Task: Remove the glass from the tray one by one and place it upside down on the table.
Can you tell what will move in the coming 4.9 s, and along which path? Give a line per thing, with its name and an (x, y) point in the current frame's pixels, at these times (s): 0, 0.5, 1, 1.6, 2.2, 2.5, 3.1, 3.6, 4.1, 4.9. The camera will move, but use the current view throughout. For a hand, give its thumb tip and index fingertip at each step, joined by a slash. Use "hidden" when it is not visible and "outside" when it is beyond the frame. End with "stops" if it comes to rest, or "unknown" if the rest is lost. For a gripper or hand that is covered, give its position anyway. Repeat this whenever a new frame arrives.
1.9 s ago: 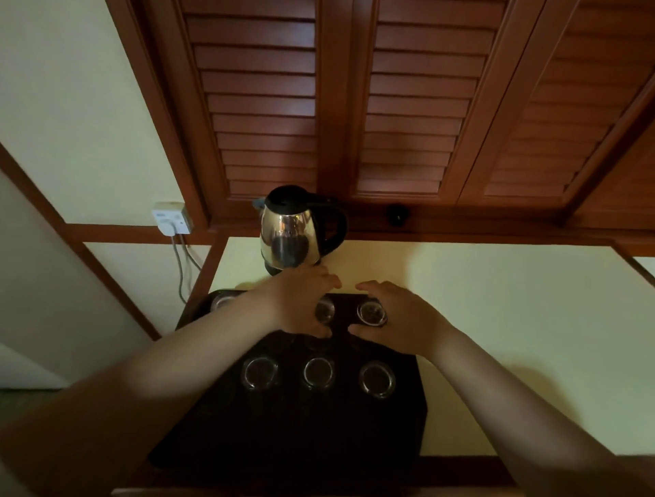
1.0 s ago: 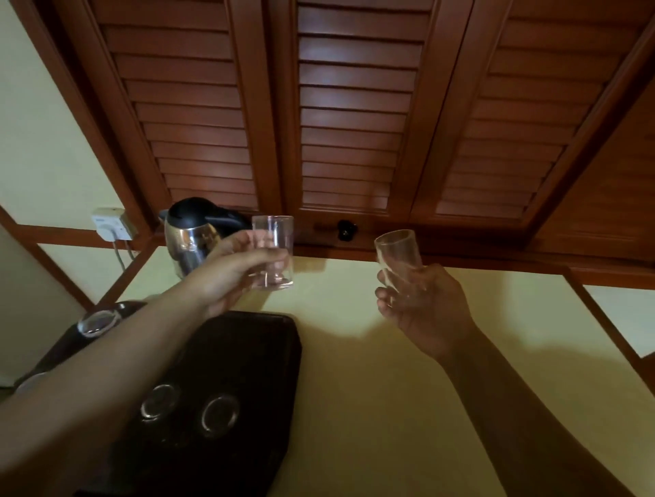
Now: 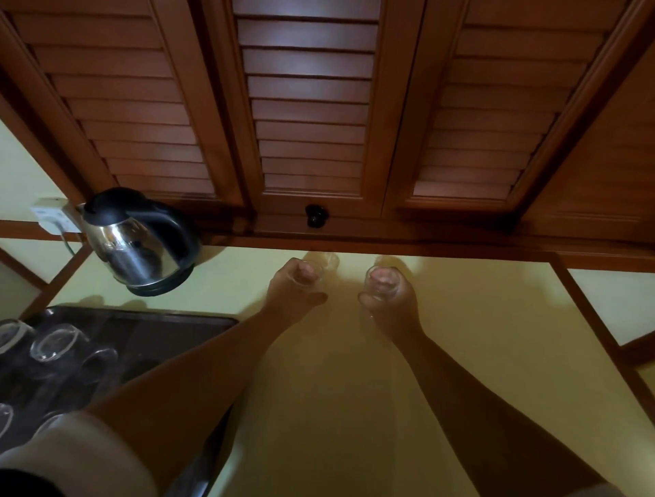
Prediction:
clear drinking glass: (16, 343) (16, 343) (16, 341) (15, 339) (5, 325) (40, 283) (295, 308) (447, 299) (452, 293) (460, 298)
clear drinking glass: (67, 350) (67, 350) (67, 350) (63, 342) (102, 334) (157, 299) (408, 333) (527, 308) (529, 299) (525, 302)
left hand: (331, 299)/(312, 281) (322, 313)/(294, 264) (153, 296)/(167, 249) outside/(34, 324) outside outside/(42, 266) (310, 326)/(311, 293) (480, 324)/(456, 296) (484, 308)/(458, 288) (493, 324)/(452, 271)
right hand: (362, 297)/(370, 283) (366, 298)/(408, 252) (184, 290)/(201, 226) (11, 370)/(45, 306) (68, 332)/(103, 325) (121, 317)/(155, 301) (376, 323)/(371, 318) (520, 302)/(514, 283) (520, 297)/(521, 288) (501, 311)/(534, 289)

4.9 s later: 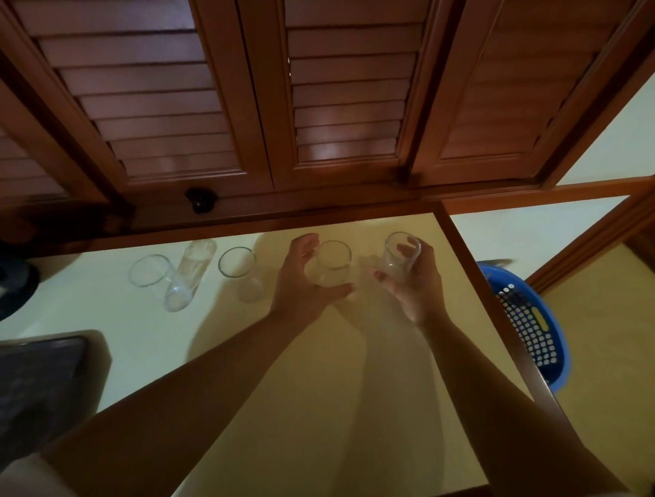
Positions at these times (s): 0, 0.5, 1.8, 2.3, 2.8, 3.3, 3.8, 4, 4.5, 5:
clear drinking glass: hidden hidden outside outside outside (116, 377) (136, 420) (139, 414) (135, 423) (135, 423)
clear drinking glass: hidden hidden outside outside outside (233, 389) (246, 395) (243, 396) (235, 403) (235, 403)
left hand: (355, 288)/(317, 240) (278, 335)/(263, 302) outside outside outside (140, 411)/(119, 370) (161, 450)/(148, 399) (162, 447)/(153, 399) (159, 472)/(146, 377) outside
right hand: (371, 272)/(405, 243) (325, 313)/(345, 309) outside outside outside (213, 405)/(204, 387) (214, 420)/(227, 398) (213, 418)/(229, 399) (180, 452)/(228, 351) outside

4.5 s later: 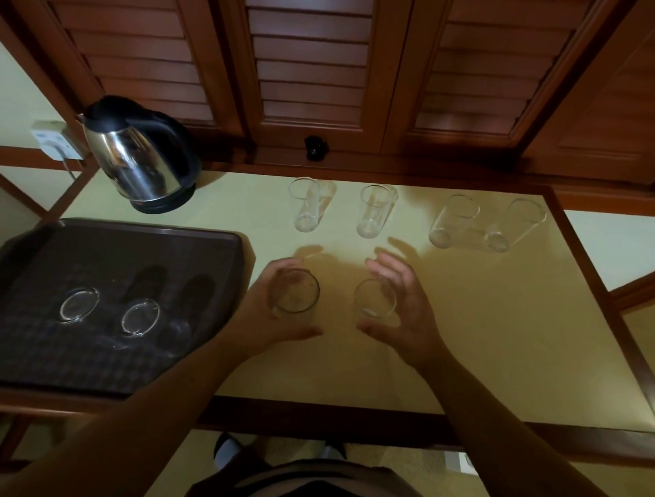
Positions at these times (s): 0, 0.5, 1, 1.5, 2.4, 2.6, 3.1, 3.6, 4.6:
clear drinking glass: (88, 308) (88, 308) (88, 308) (76, 311) (91, 217) (195, 212) (468, 275) (466, 301) (486, 311)
clear drinking glass: (147, 321) (147, 321) (147, 321) (145, 325) (235, 273) (353, 276) (573, 323) (571, 312) (591, 330)
left hand: (322, 332)/(300, 269) (192, 344)/(214, 213) (46, 356)/(94, 269) (78, 338)/(112, 291) (71, 210)/(127, 207) (167, 208)/(231, 200) (512, 284)/(479, 257) (490, 326)/(469, 297) (528, 314)/(481, 232)
right hand: (353, 315)/(374, 261) (251, 281)/(261, 208) (65, 345)/(77, 261) (119, 346)/(142, 312) (238, 260)/(239, 244) (375, 260)/(325, 249) (534, 311)/(526, 285) (528, 309)/(542, 297) (588, 278)/(590, 237)

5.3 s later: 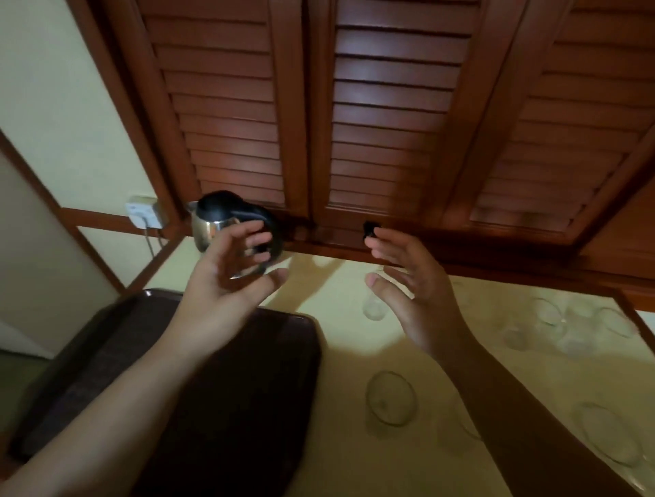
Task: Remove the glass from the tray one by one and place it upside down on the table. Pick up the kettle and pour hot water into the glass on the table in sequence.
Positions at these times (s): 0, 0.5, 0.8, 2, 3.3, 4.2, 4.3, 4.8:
steel kettle with black handle: (229, 227) (229, 227) (234, 243) (273, 219) outside outside outside outside
left hand: (288, 276)/(265, 226) (177, 227)/(166, 201) (193, 208)/(192, 203) (227, 159)/(252, 183) outside/(495, 491) (435, 491)/(444, 457) (432, 485)/(444, 456) (422, 479)/(444, 449)
right hand: (367, 275)/(374, 233) (249, 234)/(263, 204) (240, 211)/(258, 208) (277, 173)/(281, 186) outside outside outside outside

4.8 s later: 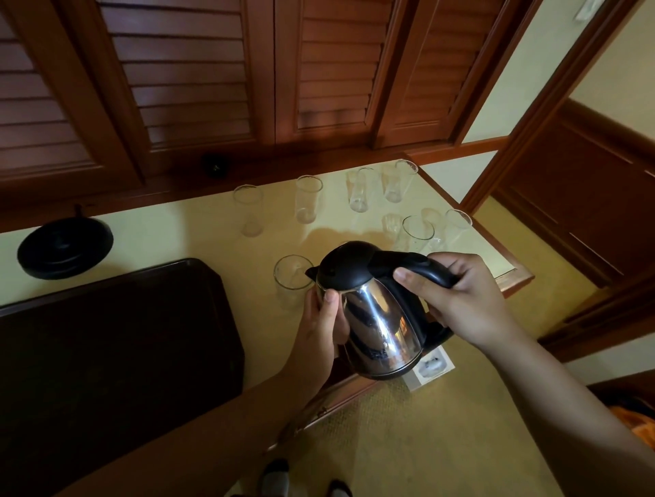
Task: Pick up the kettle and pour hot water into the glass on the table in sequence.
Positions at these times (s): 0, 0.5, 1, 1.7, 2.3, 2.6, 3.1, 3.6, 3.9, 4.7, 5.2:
steel kettle with black handle: (370, 310) (373, 309) (375, 310) (377, 311) (380, 308) (394, 302) (424, 295) (434, 290) (430, 291) (435, 293) (437, 292)
left hand: (337, 293)/(343, 279) (340, 289)/(344, 280) (342, 288)/(346, 283) (339, 292)/(348, 295) (350, 290)/(354, 299) (375, 288)/(370, 287) (408, 268)/(402, 268) (417, 261)/(403, 250) (419, 263)/(393, 264) (409, 263)/(407, 263) (405, 270)/(408, 262)
right hand: (402, 270)/(412, 288) (404, 269)/(419, 291) (404, 271)/(414, 282) (406, 274)/(415, 286) (423, 276)/(427, 294) (449, 271)/(451, 293) (473, 257)/(469, 278) (464, 242)/(468, 265) (458, 244)/(461, 266) (466, 246)/(465, 266) (466, 245)/(464, 263)

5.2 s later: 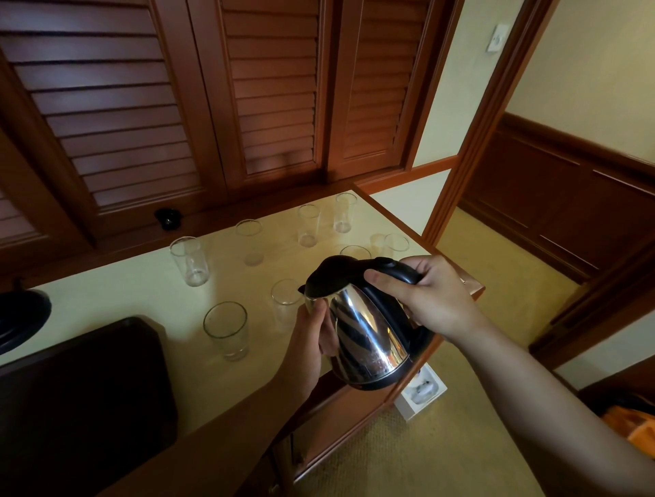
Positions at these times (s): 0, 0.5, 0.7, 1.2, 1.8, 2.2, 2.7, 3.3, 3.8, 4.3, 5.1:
steel kettle with black handle: (358, 322) (358, 321) (360, 323) (371, 323) (415, 298) (420, 281) (425, 275) stops
left hand: (326, 304)/(336, 294) (324, 307)/(333, 297) (323, 301)/(331, 298) (341, 299)/(344, 302) (398, 274)/(383, 274) (397, 261)/(399, 262) (398, 255)/(402, 262) (398, 254)/(406, 284) (403, 250)/(407, 259) (401, 252)/(408, 259) (403, 253)/(401, 264)
right hand: (372, 273)/(378, 290) (369, 272)/(379, 291) (373, 276)/(388, 299) (396, 281)/(423, 313) (450, 259)/(448, 280) (447, 242)/(447, 260) (445, 228)/(448, 249) (439, 230)/(446, 245) (440, 226)/(446, 242) (444, 225)/(448, 242) (444, 225)/(450, 247)

